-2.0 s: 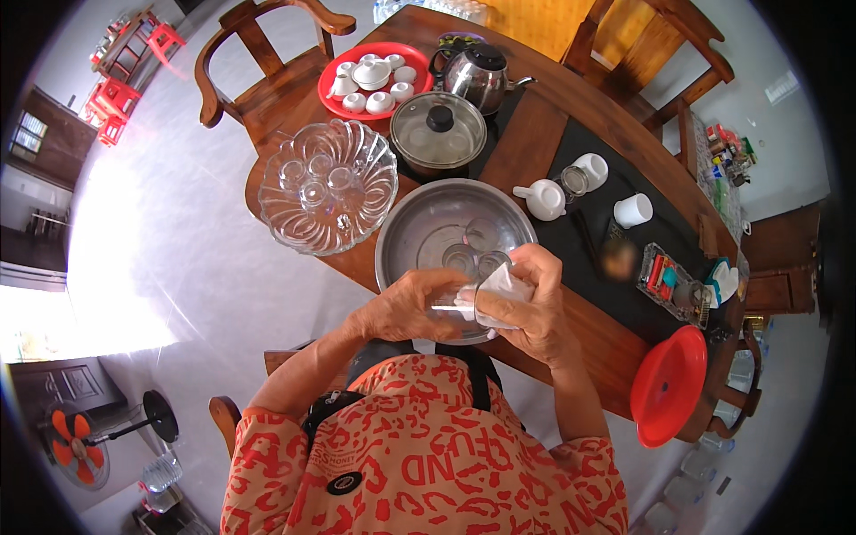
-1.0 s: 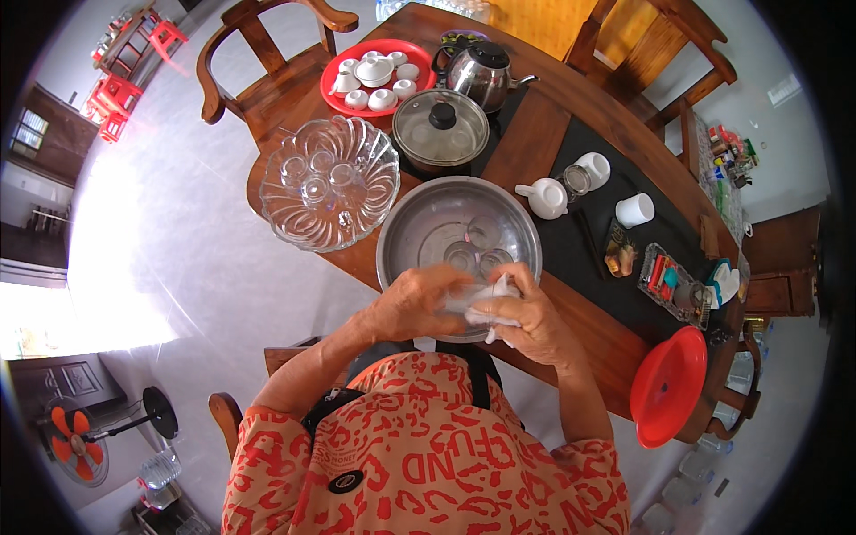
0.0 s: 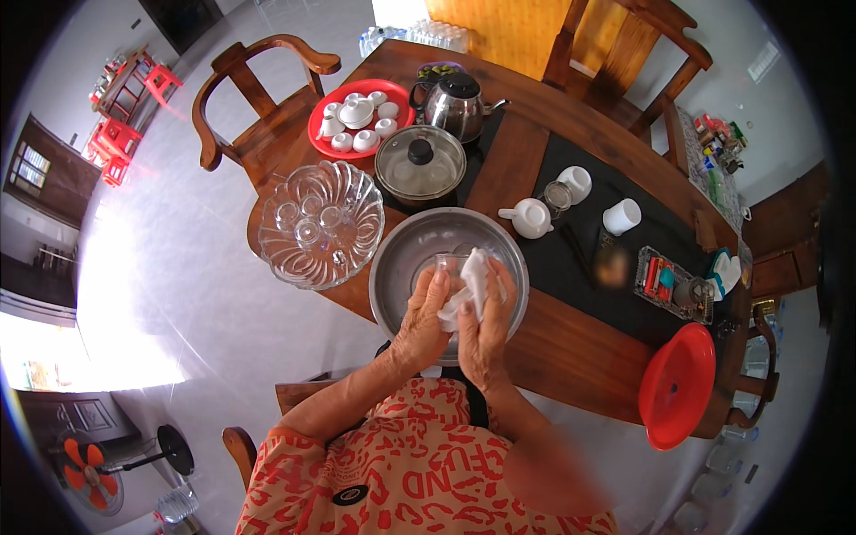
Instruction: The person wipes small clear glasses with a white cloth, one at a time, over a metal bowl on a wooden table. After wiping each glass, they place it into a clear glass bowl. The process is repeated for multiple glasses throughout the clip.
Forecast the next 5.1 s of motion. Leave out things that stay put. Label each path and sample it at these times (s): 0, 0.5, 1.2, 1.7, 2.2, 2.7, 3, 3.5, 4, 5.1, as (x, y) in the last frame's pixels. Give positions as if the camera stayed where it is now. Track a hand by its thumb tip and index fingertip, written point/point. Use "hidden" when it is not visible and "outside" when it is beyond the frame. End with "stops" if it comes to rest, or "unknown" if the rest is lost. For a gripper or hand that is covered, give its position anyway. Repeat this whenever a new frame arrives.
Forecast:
small clear glass: (455, 288) (457, 295) (450, 293) (444, 281) (443, 302) (453, 304) (470, 326) (440, 288) (456, 303) (429, 316)
white cloth: (469, 285) (478, 272) (472, 276) (466, 299) (471, 306) (455, 295) (462, 299) (466, 290) (473, 293) (423, 310)
left hand: (433, 271)/(460, 268) (434, 277)/(464, 275) (423, 267)/(453, 258) (410, 258)/(438, 247) (434, 280)/(442, 281) (443, 308)/(449, 311) (445, 340)/(451, 342) (423, 290)/(436, 301) (433, 302)/(447, 318) (411, 321)/(422, 329)
right hand: (463, 301)/(486, 265) (485, 279)/(487, 254) (473, 280)/(474, 255) (435, 317)/(470, 276) (454, 324)/(467, 294) (449, 308)/(449, 269) (465, 279)/(438, 281) (457, 312)/(456, 259) (468, 285)/(461, 261) (422, 324)/(413, 277)

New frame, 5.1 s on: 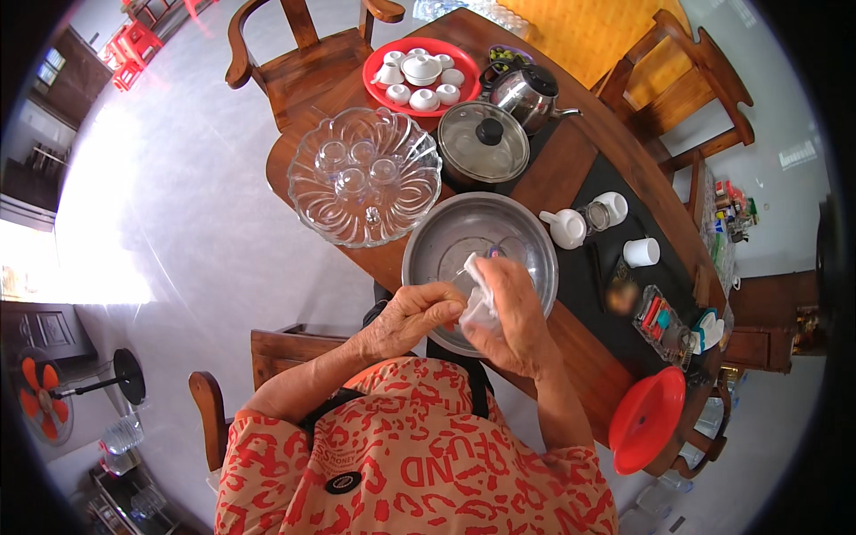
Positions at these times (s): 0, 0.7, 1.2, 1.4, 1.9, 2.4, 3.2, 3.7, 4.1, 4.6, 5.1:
small clear glass: (475, 305) (485, 305) (482, 301) (488, 302) (504, 307) (500, 316) (488, 317) (494, 313) (504, 318) (495, 305) (498, 309)
white cloth: (479, 300) (494, 294) (482, 303) (498, 311) (531, 324) (514, 309) (505, 315) (501, 311) (538, 288) (507, 309) (509, 311)
left hand: (458, 306)/(462, 316) (476, 310)/(478, 320) (476, 309)/(479, 311) (477, 320)/(482, 324) (487, 326)/(498, 323) (481, 334)/(492, 336) (478, 343)/(487, 343) (479, 331)/(483, 328) (482, 335)/(491, 335) (478, 323)/(485, 322) (478, 331)/(486, 334)
right hand: (470, 312)/(479, 263) (487, 291)/(492, 264) (490, 314)/(486, 281) (507, 300)/(498, 270) (506, 338)/(518, 283) (503, 317)/(504, 279) (510, 295)/(491, 275) (500, 317)/(507, 278) (537, 283)/(551, 265) (498, 321)/(506, 291) (509, 325)/(504, 297)

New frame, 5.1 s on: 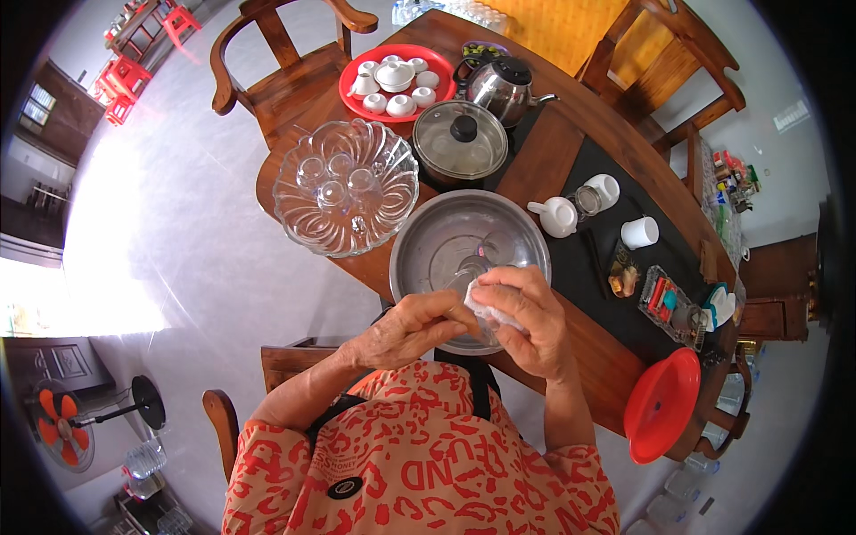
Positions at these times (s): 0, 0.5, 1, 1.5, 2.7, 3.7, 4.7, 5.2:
small clear glass: (481, 305) (469, 282) (455, 263) (450, 264) (480, 267) (463, 276) (490, 319) (504, 308)
white cloth: (490, 306) (521, 290) (497, 292) (502, 297) (512, 297) (493, 283) (486, 299) (514, 330)
left hand: (463, 328)/(472, 331) (445, 298)/(458, 301) (439, 280)/(454, 282) (425, 269)/(442, 271) (454, 276)/(471, 278) (448, 285)/(465, 285) (465, 340)/(473, 338) (470, 330)/(483, 329)
right hand: (493, 320)/(481, 293) (513, 286)/(510, 260) (492, 296)/(497, 269) (496, 297)/(504, 271) (520, 289)/(531, 266) (500, 289)/(506, 260) (487, 293)/(473, 277) (518, 288)/(490, 287)

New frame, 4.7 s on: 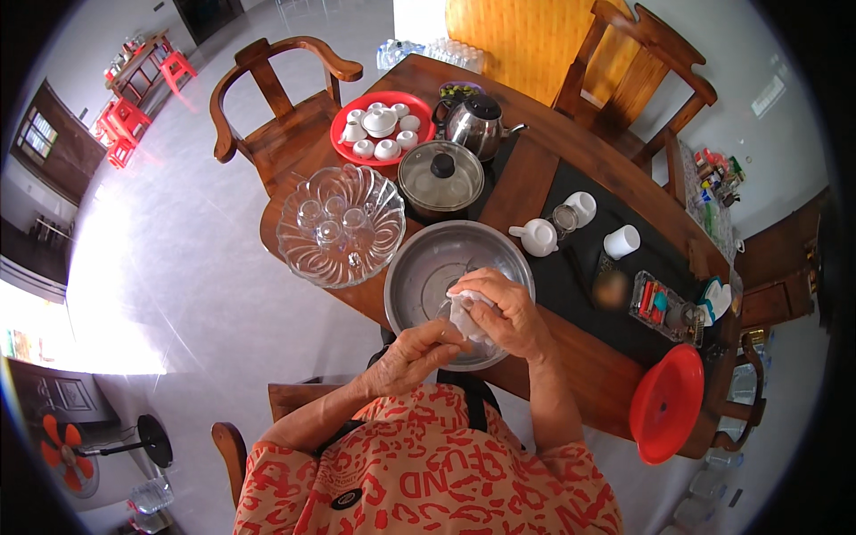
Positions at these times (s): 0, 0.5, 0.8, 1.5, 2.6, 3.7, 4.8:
small clear glass: (475, 330) (485, 317) (469, 300) (453, 309) (449, 303) (446, 323) (447, 327)
white cloth: (468, 312) (500, 340) (492, 339) (481, 320) (503, 331) (477, 339) (475, 344)
left hand: (454, 351)/(462, 350) (456, 339)/(468, 339) (454, 325)/(462, 313) (457, 336)/(461, 271) (458, 340)/(451, 264) (437, 337)/(449, 302) (437, 338)/(450, 298)
right hand: (469, 306)/(455, 293) (499, 301)/(474, 304) (510, 299)/(481, 294) (479, 309)/(473, 282) (499, 325)/(496, 304) (474, 347)/(462, 323) (470, 340)/(467, 330)

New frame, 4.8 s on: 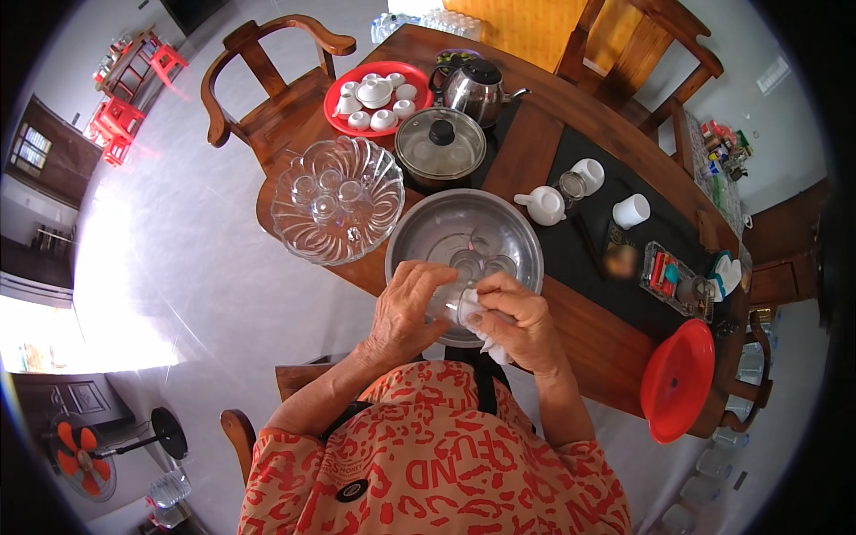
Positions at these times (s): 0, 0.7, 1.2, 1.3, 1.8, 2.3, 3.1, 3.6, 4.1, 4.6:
small clear glass: (452, 302) (458, 296) (449, 296) (451, 299) (450, 295) (455, 301) (454, 273) (452, 270) (453, 266) (444, 278)
white cloth: (481, 321) (487, 296) (479, 319) (484, 321) (463, 304) (468, 310) (485, 287) (473, 291) (464, 288) (446, 257)
left hand: (442, 314)/(454, 272) (443, 310)/(453, 270) (439, 311)/(450, 269) (442, 314)/(452, 272) (448, 308)/(444, 266) (447, 314)/(448, 255) (470, 311)/(457, 248) (464, 316)/(459, 247) (456, 305)/(439, 245) (456, 307)/(449, 254)
right hand: (476, 317)/(472, 305) (469, 296)/(490, 284) (473, 317)/(467, 293) (477, 322)/(469, 298) (475, 315)/(464, 286) (453, 338)/(453, 324) (495, 266)/(490, 253) (472, 306)/(471, 289) (455, 303)/(453, 286) (443, 276)/(440, 265)

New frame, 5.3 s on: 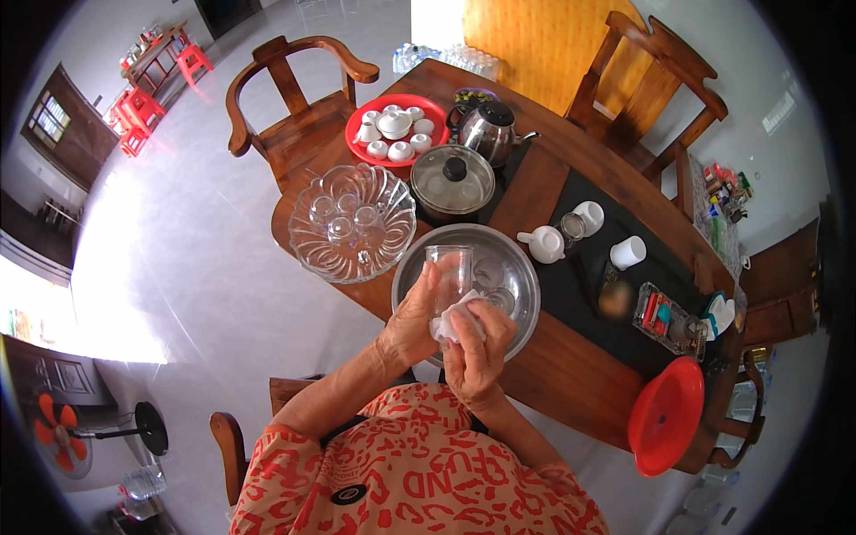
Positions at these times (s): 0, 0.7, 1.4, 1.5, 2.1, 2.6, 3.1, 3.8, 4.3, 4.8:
small clear glass: (449, 274) (452, 270) (356, 253) (354, 249) (356, 250) (363, 244) (362, 240) (364, 238) (365, 241) (360, 245)
white cloth: (456, 320) (457, 341) (468, 325) (471, 323) (473, 323) (493, 327) (509, 340) (477, 286) (401, 225) (420, 217)
left hand: (424, 264)/(468, 258) (456, 275)/(449, 249) (362, 272)/(338, 243) (361, 265)/(333, 239) (369, 262)/(343, 235) (375, 268)/(345, 241) (371, 258)/(348, 241) (373, 260)/(350, 243) (373, 265)/(349, 248) (344, 221)/(351, 190)
right hand: (449, 335)/(456, 312) (482, 304)/(459, 294) (478, 311)/(473, 299) (480, 307)/(476, 295) (482, 305)/(478, 297) (504, 309)/(501, 299) (522, 323)/(518, 314) (471, 267)/(469, 263) (383, 225)/(384, 201) (382, 233)/(383, 207)

